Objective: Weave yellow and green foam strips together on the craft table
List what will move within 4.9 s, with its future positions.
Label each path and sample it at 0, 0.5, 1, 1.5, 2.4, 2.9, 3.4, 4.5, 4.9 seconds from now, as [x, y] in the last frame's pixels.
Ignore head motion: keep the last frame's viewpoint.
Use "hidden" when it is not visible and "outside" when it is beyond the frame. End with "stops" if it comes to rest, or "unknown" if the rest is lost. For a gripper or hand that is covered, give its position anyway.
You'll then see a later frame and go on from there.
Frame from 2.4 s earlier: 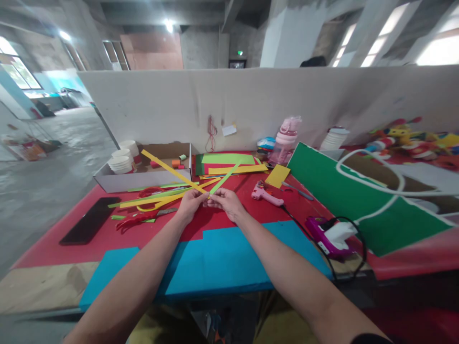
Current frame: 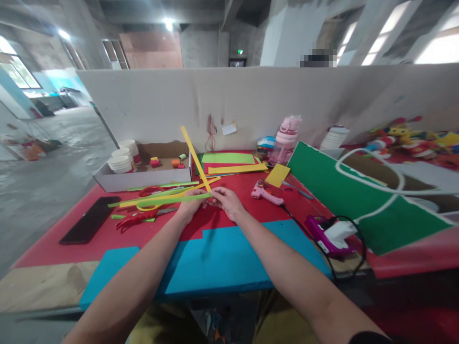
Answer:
yellow foam strip: [196, 159] [205, 159] [207, 162] [209, 166] [219, 168] [223, 168] [221, 176] stops
light green foam strip: [174, 200] [172, 194] [172, 198] [172, 197] [180, 193] [179, 196] [179, 188] [179, 183] [179, 184]

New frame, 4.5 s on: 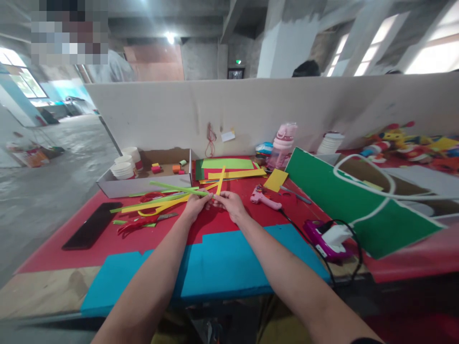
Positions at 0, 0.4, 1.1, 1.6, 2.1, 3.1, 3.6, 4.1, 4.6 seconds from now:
yellow foam strip: [221, 180] [223, 181] [237, 178] [236, 187] [237, 188] [245, 189] [183, 200] [188, 183] [186, 177]
light green foam strip: [180, 188] [180, 190] [194, 170] [204, 166] [209, 168] [209, 172] [208, 172] [220, 166] [228, 167]

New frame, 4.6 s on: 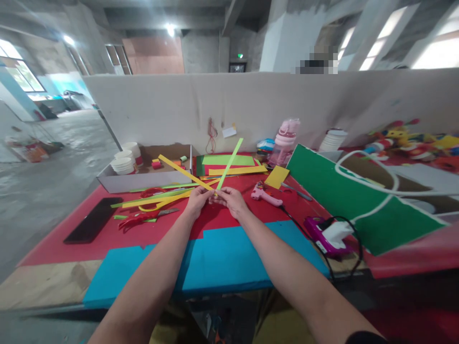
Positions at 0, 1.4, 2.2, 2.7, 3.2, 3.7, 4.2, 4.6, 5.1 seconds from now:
yellow foam strip: [186, 173] [201, 174] [212, 179] [215, 179] [213, 179] [208, 169] [211, 180] stops
light green foam strip: [229, 163] [246, 173] [249, 180] [253, 184] [253, 184] [254, 189] [248, 181] [251, 181] [181, 197]

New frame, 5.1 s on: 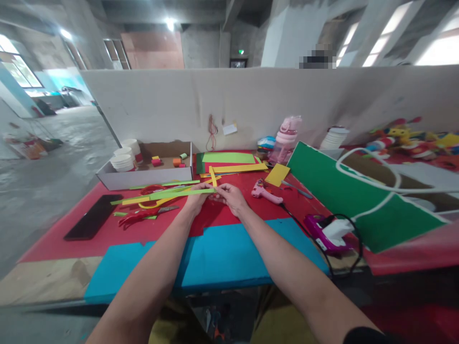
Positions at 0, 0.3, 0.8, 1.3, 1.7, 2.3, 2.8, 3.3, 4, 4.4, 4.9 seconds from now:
light green foam strip: [181, 194] [183, 194] [186, 181] [183, 186] [187, 182] [185, 180] [185, 177] [184, 180] [185, 178] [185, 176] [188, 173]

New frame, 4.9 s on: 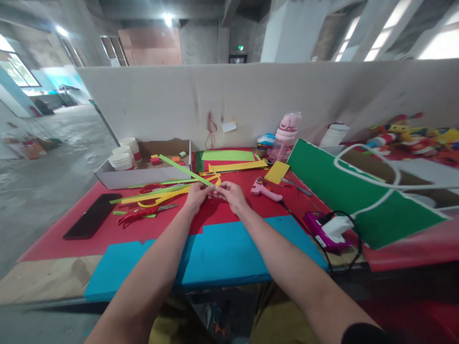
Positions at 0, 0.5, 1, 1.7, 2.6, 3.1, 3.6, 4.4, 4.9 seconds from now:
yellow foam strip: [218, 179] [219, 181] [228, 173] [197, 220] [183, 180] stops
light green foam strip: [187, 171] [195, 165] [195, 165] [199, 162] [218, 162] [219, 164] [219, 160] [222, 162] [222, 164]

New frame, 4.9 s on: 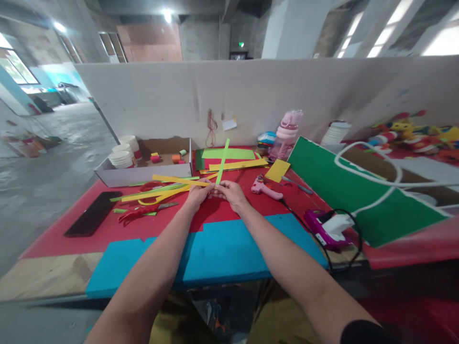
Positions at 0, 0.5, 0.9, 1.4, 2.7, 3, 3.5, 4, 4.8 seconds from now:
yellow foam strip: [183, 181] [183, 180] [184, 180] [184, 177] [206, 159] [209, 163] [207, 159] [211, 157] [222, 152]
light green foam strip: [222, 161] [223, 165] [223, 169] [225, 168] [246, 172] [243, 172] [244, 177] [246, 190] [231, 167]

